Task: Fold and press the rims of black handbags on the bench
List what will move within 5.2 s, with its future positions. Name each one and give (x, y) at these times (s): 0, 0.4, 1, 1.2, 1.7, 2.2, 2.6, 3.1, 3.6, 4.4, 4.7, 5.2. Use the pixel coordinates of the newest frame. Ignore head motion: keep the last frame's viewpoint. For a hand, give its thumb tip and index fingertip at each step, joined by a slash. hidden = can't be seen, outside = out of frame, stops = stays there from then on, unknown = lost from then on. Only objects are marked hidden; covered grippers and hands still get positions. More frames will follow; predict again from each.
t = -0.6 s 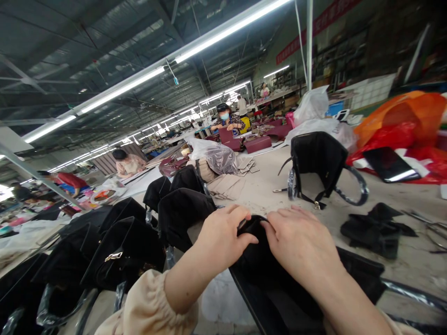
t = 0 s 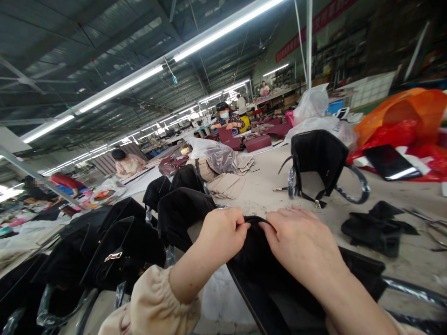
black handbag: (288, 284) (288, 284) (286, 283) (284, 282) (283, 282) (285, 281) (297, 284) (255, 251) (281, 283) (290, 287) stops
left hand: (247, 223)/(239, 231) (246, 221)/(240, 229) (244, 222)/(242, 231) (243, 223)/(240, 230) (244, 224)/(241, 231) (239, 239)/(237, 224) (250, 248)/(240, 218) (240, 245)/(242, 229) (228, 239)/(223, 251) (242, 229)/(238, 224) (242, 229)/(239, 227) (243, 222)/(242, 225)
right hand: (266, 222)/(271, 231) (267, 221)/(272, 230) (261, 225)/(263, 224) (257, 225)/(260, 222) (257, 219)/(261, 228) (259, 220)/(261, 229) (267, 216)/(269, 226) unknown

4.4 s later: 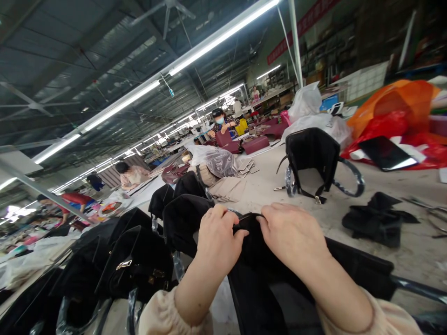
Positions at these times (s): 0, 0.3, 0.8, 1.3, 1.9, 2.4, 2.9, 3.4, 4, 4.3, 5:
black handbag: (290, 281) (290, 281) (289, 278) (288, 277) (287, 276) (287, 276) (285, 275) (286, 274) (285, 273) stops
left hand: (242, 230)/(238, 225) (243, 229)/(239, 228) (243, 223)/(242, 226) (240, 220)/(241, 224) (240, 219)/(240, 224) (240, 220)/(240, 226) (239, 229)/(234, 223) (247, 229)/(238, 231) (244, 226)/(237, 231) stops
right hand: (265, 216)/(268, 224) (265, 216)/(268, 224) (264, 215)/(269, 222) (262, 214)/(266, 222) (256, 220)/(256, 216) (256, 217)/(258, 221) (257, 215)/(258, 220) (256, 215)/(258, 221) (255, 215)/(257, 221) (257, 215)/(257, 222) (250, 216)/(253, 221)

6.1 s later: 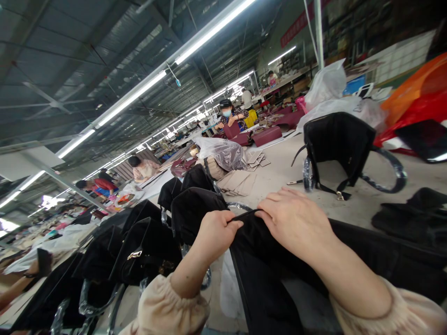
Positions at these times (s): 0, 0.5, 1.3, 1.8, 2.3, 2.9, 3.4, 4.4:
left hand: (241, 224)/(236, 235) (247, 225)/(238, 230) (256, 221)/(250, 230) (240, 223)/(230, 233) (242, 226)/(234, 235) (246, 223)/(246, 230) (248, 224)/(242, 231) (262, 219)/(254, 231)
right hand: (261, 212)/(265, 217) (260, 211)/(264, 215) (262, 212)/(263, 213) (261, 213)/(263, 219) (264, 215)/(264, 219) (263, 217)/(262, 219) (260, 214)/(265, 220) (273, 212)/(280, 220)

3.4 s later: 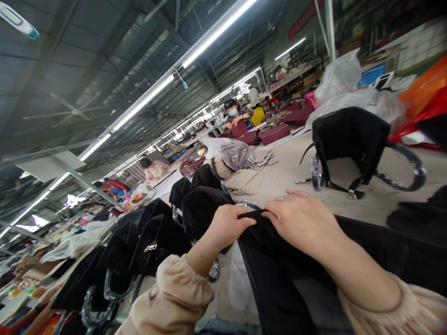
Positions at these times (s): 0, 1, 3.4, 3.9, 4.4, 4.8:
black handbag: (307, 277) (310, 277) (351, 304) (317, 306) (280, 277) (277, 273)
left hand: (255, 221)/(250, 227) (269, 216)/(261, 226) unknown
right hand: (267, 210)/(272, 217) (280, 208)/(287, 217) (356, 216)/(336, 182) (343, 222)/(321, 187) (309, 226)/(302, 194) (300, 222)/(301, 189)

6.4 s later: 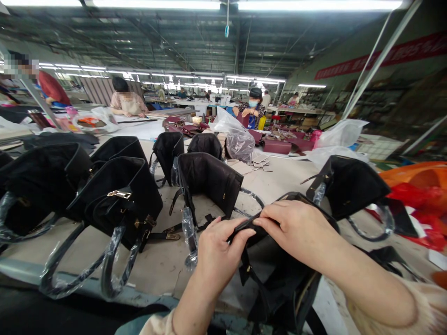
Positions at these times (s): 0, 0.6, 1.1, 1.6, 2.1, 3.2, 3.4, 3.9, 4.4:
black handbag: (278, 270) (289, 283) (284, 273) (282, 271) (279, 268) (271, 262) (273, 264) (270, 263) (284, 265)
left hand: (249, 230)/(252, 222) (240, 236)/(244, 240) (240, 238)/(243, 244) (240, 237)/(242, 243) (239, 235)/(240, 239) (237, 229)/(238, 231) (238, 230)/(240, 231) (239, 230)/(239, 230) (246, 226)/(245, 234)
right hand: (259, 219)/(266, 225) (278, 238)/(282, 242) (277, 225)/(286, 229) (277, 222)/(287, 228) (275, 220)/(283, 226) (272, 215)/(268, 210) (273, 217)/(268, 210) (270, 214)/(272, 216) (275, 214)/(278, 219)

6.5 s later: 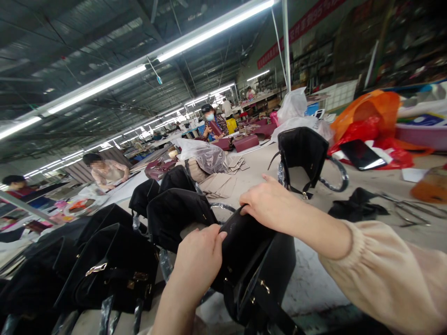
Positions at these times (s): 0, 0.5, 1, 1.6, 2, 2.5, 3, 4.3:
black handbag: (251, 261) (255, 267) (256, 266) (255, 265) (254, 266) (258, 265) (288, 298) (281, 280)
left hand: (221, 233)/(219, 247) (229, 226)/(223, 238) (233, 230)/(224, 242) (239, 228)/(231, 236) (244, 210)/(236, 218) (246, 213)/(236, 222) (232, 227)/(229, 243) (253, 240)/(252, 230)
right hand: (243, 207)/(248, 213) (256, 215)/(247, 202) (252, 207)/(257, 208) (249, 204)/(257, 206) (255, 202)/(251, 195) (253, 314)/(268, 301) (332, 274)/(294, 231) (296, 241)/(287, 233)

